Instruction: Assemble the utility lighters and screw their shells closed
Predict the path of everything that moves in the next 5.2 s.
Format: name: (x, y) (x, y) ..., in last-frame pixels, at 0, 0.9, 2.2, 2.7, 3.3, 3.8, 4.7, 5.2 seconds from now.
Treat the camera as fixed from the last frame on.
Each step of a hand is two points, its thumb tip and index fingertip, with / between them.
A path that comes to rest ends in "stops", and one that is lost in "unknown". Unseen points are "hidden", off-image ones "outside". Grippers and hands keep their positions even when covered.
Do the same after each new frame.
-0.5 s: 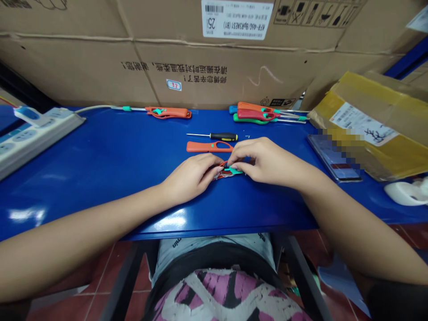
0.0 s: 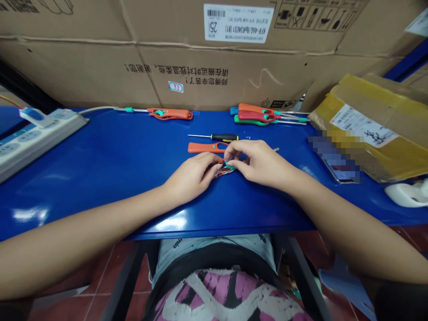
left hand: (221, 166)/(222, 167) (224, 162)/(223, 162) (226, 166)/(222, 162) (224, 173)/(223, 167) (224, 173)/(222, 166) (224, 173)/(222, 166) (227, 171)/(224, 167) (227, 163)/(223, 169)
right hand: (233, 162)/(226, 163) (223, 155)/(231, 155) (235, 165)/(235, 155) (234, 174)/(237, 167) (236, 174)/(237, 168) (236, 177)/(236, 169) (229, 176)/(235, 173) (227, 171)/(228, 169)

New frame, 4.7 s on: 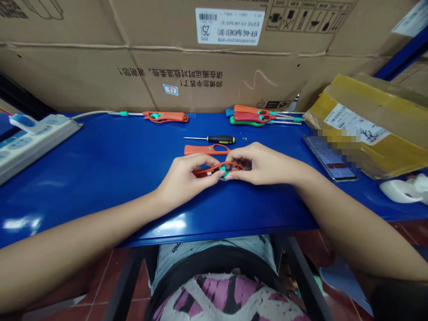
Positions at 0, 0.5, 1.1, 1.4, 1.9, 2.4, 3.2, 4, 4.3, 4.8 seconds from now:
open orange utility lighter body with green trigger: (224, 171) (223, 177) (219, 178) (215, 179) (214, 179) (214, 178) (214, 179) (220, 177) stops
left hand: (223, 173)/(220, 170) (224, 165)/(220, 172) (214, 155)/(214, 164) (209, 170)/(209, 165) (204, 181)/(207, 179) (201, 180)/(210, 177) (198, 185)/(208, 177) (217, 182)/(218, 181) (216, 183)/(217, 185) (218, 183)/(218, 185)
right hand: (226, 179)/(232, 175) (224, 173)/(224, 172) (217, 174)/(224, 175) (216, 171)/(218, 166) (218, 182)/(214, 172) (219, 179)/(214, 175) (223, 185)/(211, 177) stops

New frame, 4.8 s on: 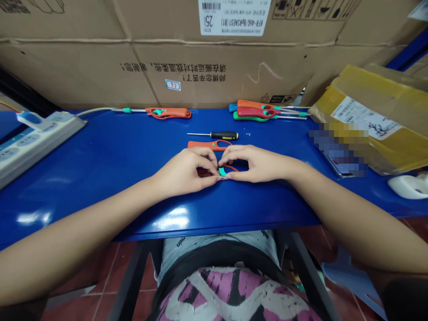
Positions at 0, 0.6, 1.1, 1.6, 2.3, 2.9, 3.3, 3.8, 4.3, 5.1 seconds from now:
left hand: (223, 178)/(222, 180) (222, 177)/(219, 180) (221, 174)/(216, 177) (219, 177)/(219, 180) (224, 176)/(221, 174) (225, 179)/(218, 167) (225, 180)/(221, 167) (226, 179)/(224, 164) (209, 178)/(219, 169) (216, 179)/(219, 175)
right hand: (227, 177)/(218, 172) (230, 178)/(219, 174) (231, 178)/(218, 173) (228, 177)/(218, 175) (227, 177)/(220, 170) (227, 179)/(219, 169) (226, 179)/(223, 171) (227, 182)/(230, 175) stops

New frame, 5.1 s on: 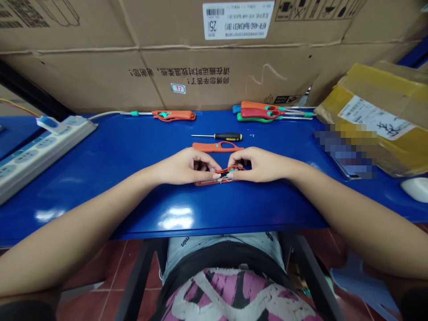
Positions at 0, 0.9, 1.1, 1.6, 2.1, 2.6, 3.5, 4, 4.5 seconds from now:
right hand: (230, 178)/(233, 176) (233, 178)/(240, 174) (230, 178)/(240, 174) (232, 179)/(242, 175) (232, 179)/(241, 175) (228, 178)/(232, 176) (230, 176)/(231, 173) (228, 179)/(229, 174) (234, 179)/(228, 174)

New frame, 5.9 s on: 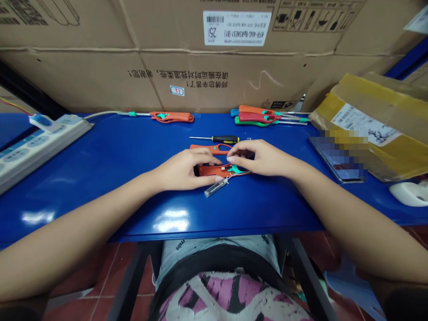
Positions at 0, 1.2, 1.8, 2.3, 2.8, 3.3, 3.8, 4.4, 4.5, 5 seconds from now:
open orange utility lighter body with green trigger: (227, 171) (226, 174) (225, 178) stops
left hand: (220, 180)/(224, 167) (215, 186)/(212, 181) (215, 190)/(211, 186) (210, 188)/(210, 187) (213, 185)/(215, 185) (218, 183)/(218, 180) (212, 185)/(214, 181) (220, 184)/(217, 181) (220, 184)/(216, 182) (220, 186)/(221, 176)
right hand: (228, 161)/(227, 163) (238, 171)/(241, 176) (235, 176)/(239, 180) (234, 179)/(237, 174) (227, 180)/(226, 173) (221, 180)/(222, 184) (227, 176)/(225, 178) (229, 183)/(225, 180) (229, 182)/(224, 179) (237, 176)/(236, 170)

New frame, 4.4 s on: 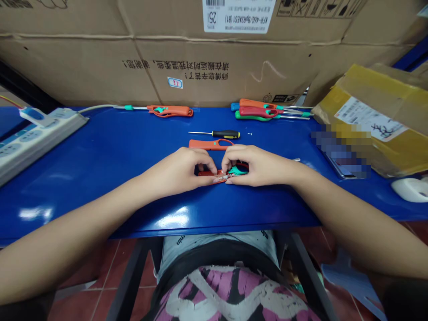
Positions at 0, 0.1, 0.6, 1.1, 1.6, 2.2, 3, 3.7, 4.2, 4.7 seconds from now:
open orange utility lighter body with green trigger: (226, 175) (226, 175) (227, 174) (226, 169) stops
orange lighter shell cover: (211, 144) (211, 144) (211, 144) (211, 144) (211, 144) (211, 144) (215, 144) (216, 150) (229, 160) (225, 162)
left hand: (220, 180)/(217, 177) (221, 180)/(216, 178) (220, 182)/(221, 172) (213, 177)/(217, 171) (211, 175)/(215, 169) (215, 169)/(220, 160) (219, 165)/(230, 153) (206, 153)/(205, 150) (219, 166)/(217, 165) (218, 170)/(218, 166)
right hand: (230, 179)/(225, 176) (229, 178)/(224, 175) (238, 172)/(236, 166) (232, 171)/(237, 171) (241, 177)/(240, 169) (238, 173)/(232, 158) (233, 151)/(237, 148) (236, 152)/(239, 153) (238, 175)/(226, 156) (237, 168)/(224, 162)

